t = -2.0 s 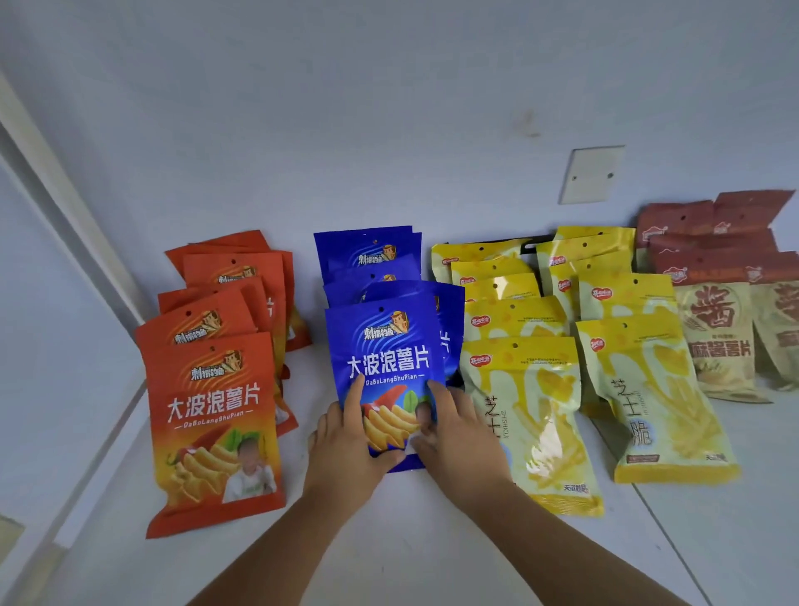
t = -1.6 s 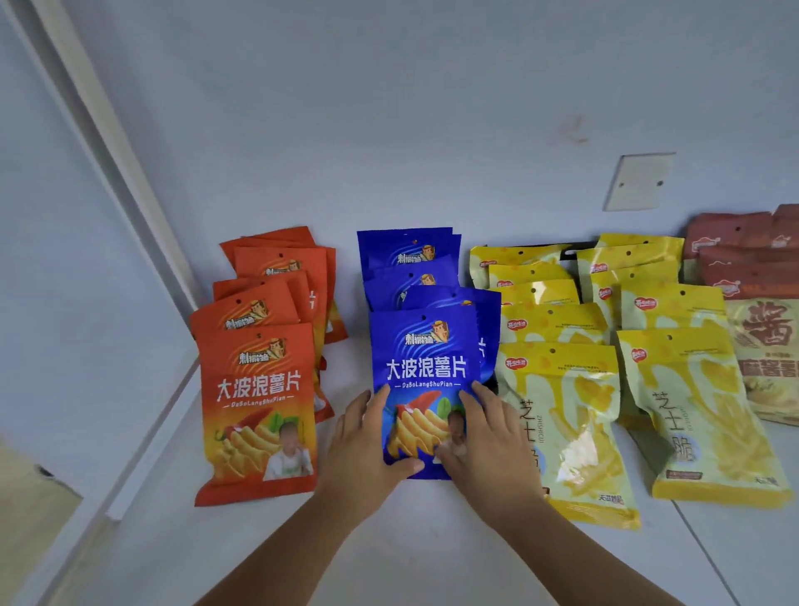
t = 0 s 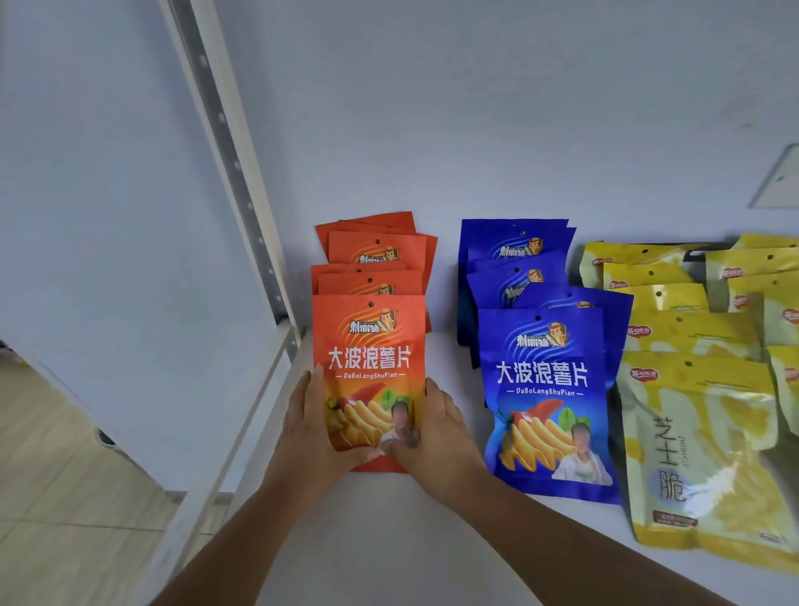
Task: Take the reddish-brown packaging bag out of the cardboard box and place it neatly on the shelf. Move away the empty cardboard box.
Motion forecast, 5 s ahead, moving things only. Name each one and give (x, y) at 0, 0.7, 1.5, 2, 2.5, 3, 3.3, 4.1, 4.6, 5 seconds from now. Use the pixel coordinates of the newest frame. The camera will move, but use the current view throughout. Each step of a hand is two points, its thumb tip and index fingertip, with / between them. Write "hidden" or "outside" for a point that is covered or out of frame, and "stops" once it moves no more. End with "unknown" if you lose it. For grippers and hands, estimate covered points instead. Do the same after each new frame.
blue wavy potato chip bag: (548, 402) (547, 403) (587, 408) (563, 410) (568, 412) (569, 420) (569, 420) hidden hidden hidden
orange wavy potato chip bag: (370, 379) (366, 403) (369, 406) (369, 406) (369, 406) (369, 406) hidden hidden hidden hidden
left hand: (387, 444)/(323, 361) (380, 456)/(333, 386) (576, 488)/(558, 432) (556, 438)/(511, 359) (551, 414)/(502, 340) (640, 399)/(620, 353) outside outside outside outside
right hand: (384, 439)/(410, 394) (502, 456)/(523, 405) (694, 483)/(704, 423) (574, 380)/(599, 352) (584, 367)/(608, 339) (716, 405)/(739, 363) outside unknown

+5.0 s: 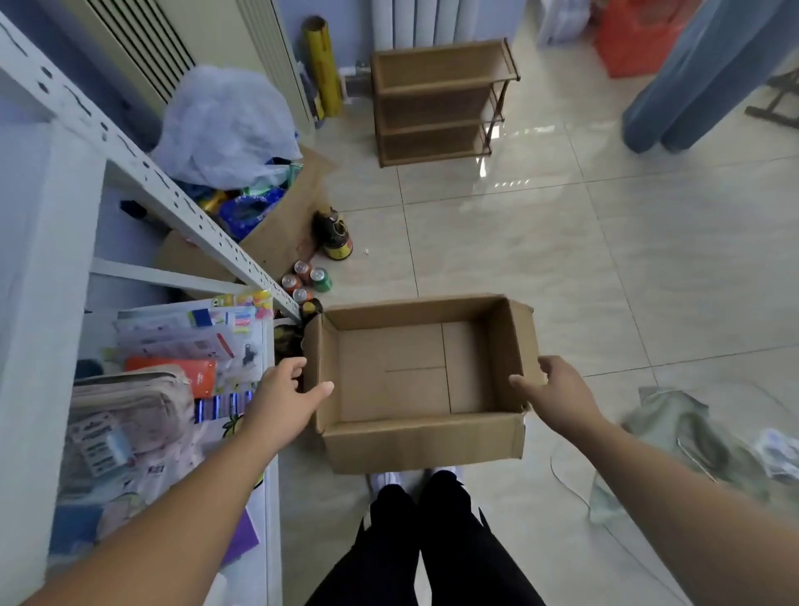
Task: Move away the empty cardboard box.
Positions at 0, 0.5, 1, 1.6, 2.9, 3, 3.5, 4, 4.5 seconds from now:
empty open cardboard box: (422, 379) (422, 379) (421, 379) (435, 306) (542, 214) (567, 205) (583, 144) (528, 44) outside
left hand: (330, 381)/(304, 357) (338, 404)/(312, 387) (332, 413)/(319, 417) (322, 332)/(322, 331) (388, 230)/(397, 236) (421, 225)/(428, 232) (456, 151)/(456, 160) (413, 27)/(420, 38) outside
right hand: (512, 376)/(539, 361) (496, 380)/(529, 372) (515, 406)/(512, 402) (547, 347)/(541, 345) (790, 231)/(763, 195) outside outside outside outside

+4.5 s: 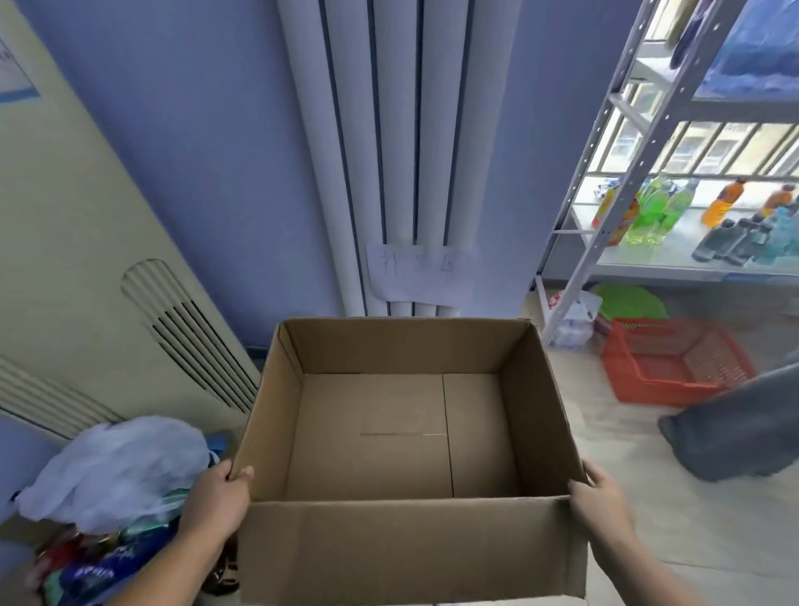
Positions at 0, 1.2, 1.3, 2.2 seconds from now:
empty open cardboard box: (409, 450) (403, 368) (403, 372) (402, 381)
left hand: (249, 469)/(239, 475) (305, 378)/(304, 382) (307, 380)/(306, 383) (310, 393)/(303, 393)
right hand: (573, 490)/(563, 454) (505, 407)/(503, 386) (503, 411)/(497, 386) (490, 407)/(486, 404)

